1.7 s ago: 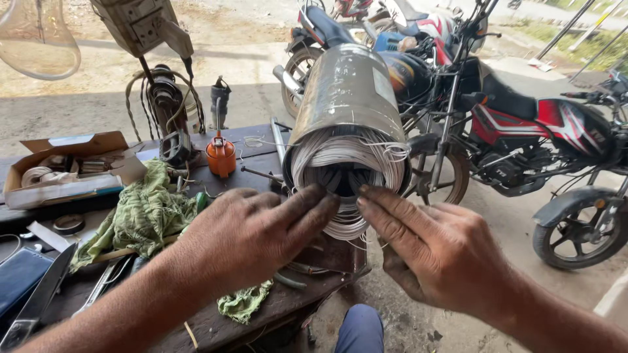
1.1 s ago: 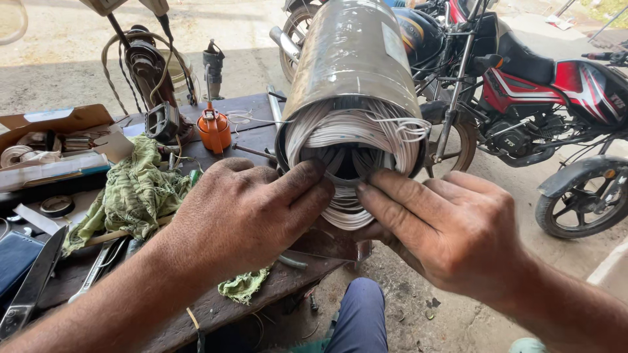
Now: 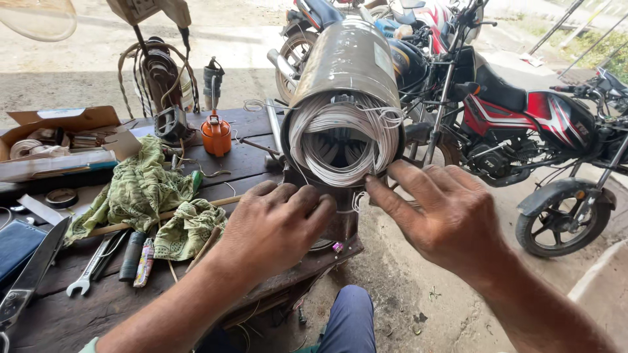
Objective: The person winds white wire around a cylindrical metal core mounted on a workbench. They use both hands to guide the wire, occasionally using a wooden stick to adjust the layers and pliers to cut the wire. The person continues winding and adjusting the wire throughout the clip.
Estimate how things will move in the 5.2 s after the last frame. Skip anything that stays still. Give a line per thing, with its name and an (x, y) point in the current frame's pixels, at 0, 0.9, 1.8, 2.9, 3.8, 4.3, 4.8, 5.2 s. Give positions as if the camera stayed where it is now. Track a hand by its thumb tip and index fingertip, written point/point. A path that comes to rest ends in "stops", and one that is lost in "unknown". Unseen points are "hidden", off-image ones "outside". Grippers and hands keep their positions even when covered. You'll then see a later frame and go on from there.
metal cylinder with white wire windings: (345, 93) (342, 87) (340, 84) (349, 77) (347, 75) (354, 68) (357, 61) (352, 64)
left hand: (315, 221)/(327, 199) (287, 179)/(279, 150) (268, 185)/(268, 168) (316, 181)/(309, 156) (304, 168)/(317, 145) (355, 169)/(351, 166) (362, 166)/(363, 154) (360, 161)/(360, 156)
right hand: (394, 203)/(371, 182) (360, 205)/(367, 184) (336, 205)/(364, 193) (351, 182)/(347, 171) (350, 181)/(338, 155) (393, 182)/(401, 155) (413, 179)/(394, 154) (433, 171)/(395, 148)

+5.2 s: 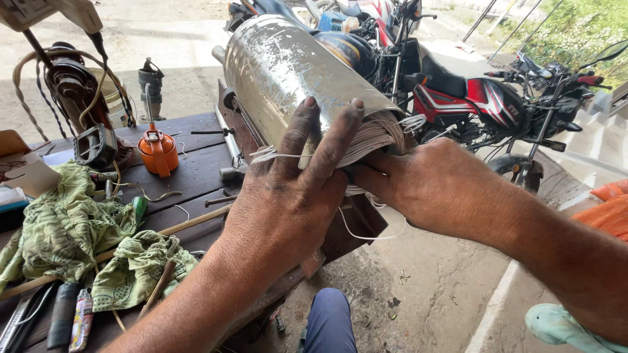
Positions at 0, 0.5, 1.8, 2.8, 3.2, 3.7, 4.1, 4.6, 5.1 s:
metal cylinder with white wire windings: (309, 90) (302, 92) (304, 96) (307, 99) (305, 100) (306, 101) (306, 99) (308, 104) (308, 106)
left hand: (328, 191)/(328, 186) (313, 189)/(315, 181) (318, 201)/(319, 181) (310, 203)/(320, 180) (317, 197)/(319, 179) (316, 199)/(318, 182) (315, 202)/(319, 183) (311, 207)/(319, 182) (311, 207)/(315, 187)
right hand: (397, 192)/(358, 171) (376, 207)/(346, 172) (371, 210)/(347, 179) (365, 223)/(347, 178) (362, 241)/(347, 183) (361, 228)/(347, 188) (342, 254)/(346, 210) (337, 249)/(340, 227) (327, 243)/(337, 232)

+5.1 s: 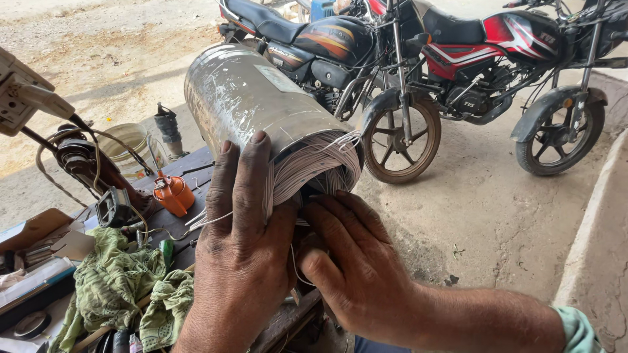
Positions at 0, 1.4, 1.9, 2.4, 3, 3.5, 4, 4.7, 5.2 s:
metal cylinder with white wire windings: (270, 118) (267, 126) (261, 132) (255, 138) (275, 132) (274, 134) (263, 120) stops
brown metal swivel stand: (323, 253) (323, 253) (323, 253) (323, 253) (323, 253) (334, 247) (295, 257) stops
right hand: (305, 261)/(309, 249) (338, 228)/(313, 203) unknown

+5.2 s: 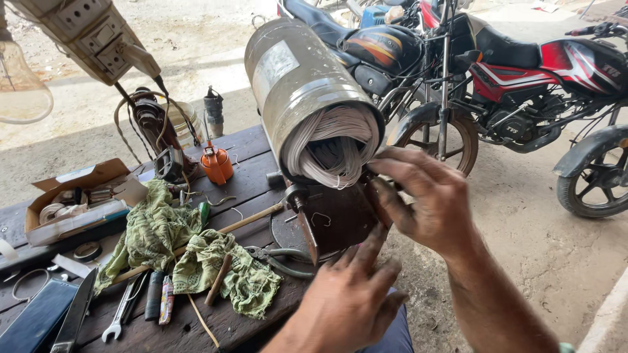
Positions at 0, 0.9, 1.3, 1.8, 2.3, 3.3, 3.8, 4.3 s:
metal cylinder with white wire windings: (312, 98) (314, 94) (312, 94) (313, 98) (304, 91) (309, 131) stops
long flat wooden stick: (201, 240) (201, 240) (201, 240) (201, 240) (201, 240) (201, 240) (201, 240) (182, 233)
left hand: (401, 297)/(396, 264) (309, 154)/(300, 67) (306, 159)/(302, 72) (297, 158)/(284, 79) (298, 157)/(267, 89) (216, 230)/(199, 213) (243, 231)/(235, 208) (214, 218)/(219, 208)
right hand: (372, 181)/(373, 162) (362, 176)/(345, 159) (361, 173)/(354, 152) (337, 167)/(380, 119) (320, 103)/(304, 77) (415, 246)/(426, 221) (305, 339)/(299, 324) (344, 311)/(340, 301)

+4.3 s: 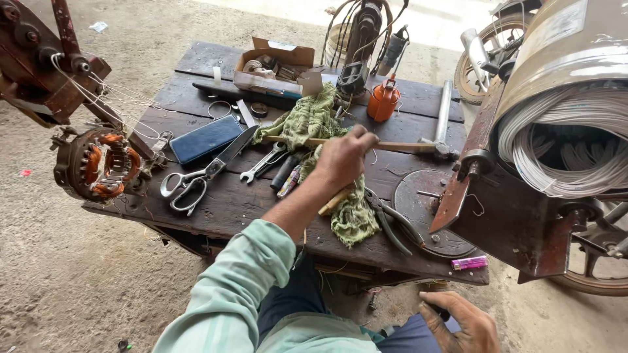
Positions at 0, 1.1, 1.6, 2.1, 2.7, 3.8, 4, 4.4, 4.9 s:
metal cylinder with white wire windings: (574, 93) (574, 93) outside (619, 84) (621, 85) (623, 82) (620, 85) (608, 82) (603, 82)
long flat wooden stick: (348, 143) outside hidden hidden hidden hidden hidden hidden hidden
left hand: (363, 147)/(373, 142) (474, 249)/(512, 227) (513, 150)/(507, 61) (523, 133)/(553, 34) (527, 135)/(556, 37) (521, 127)/(555, 40) (524, 125)/(554, 40) (531, 127)/(532, 48) (526, 123)/(526, 53)
right hand: (420, 310)/(422, 298) outside outside outside outside outside outside outside outside

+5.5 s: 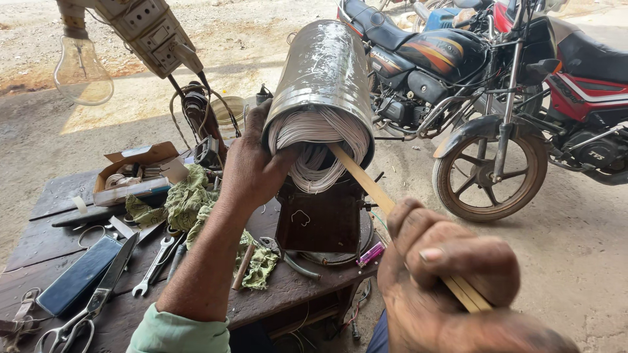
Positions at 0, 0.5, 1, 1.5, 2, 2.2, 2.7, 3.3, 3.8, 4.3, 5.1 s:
long flat wooden stick: (412, 230) (431, 238) (434, 192) (453, 191) (472, 305) (351, 346) (244, 264) (231, 212) stops
left hand: (296, 144)/(270, 101) (301, 142)/(279, 109) (291, 149)/(277, 107) (291, 148)/(270, 104) (281, 183)/(259, 137) (259, 202)/(246, 170) (237, 278)/(239, 261) (270, 240)/(271, 213) (300, 194)/(299, 168) (304, 189)/(298, 181) (311, 198)/(328, 174)
right hand: (533, 319)/(437, 251) (540, 312)/(526, 298) (570, 281)/(555, 286) (592, 282)/(572, 283) outside (511, 291)/(538, 326) (251, 287)/(252, 277) (331, 267)/(334, 244) (373, 179)/(356, 155) (365, 165)/(376, 166) (351, 212)/(334, 198)

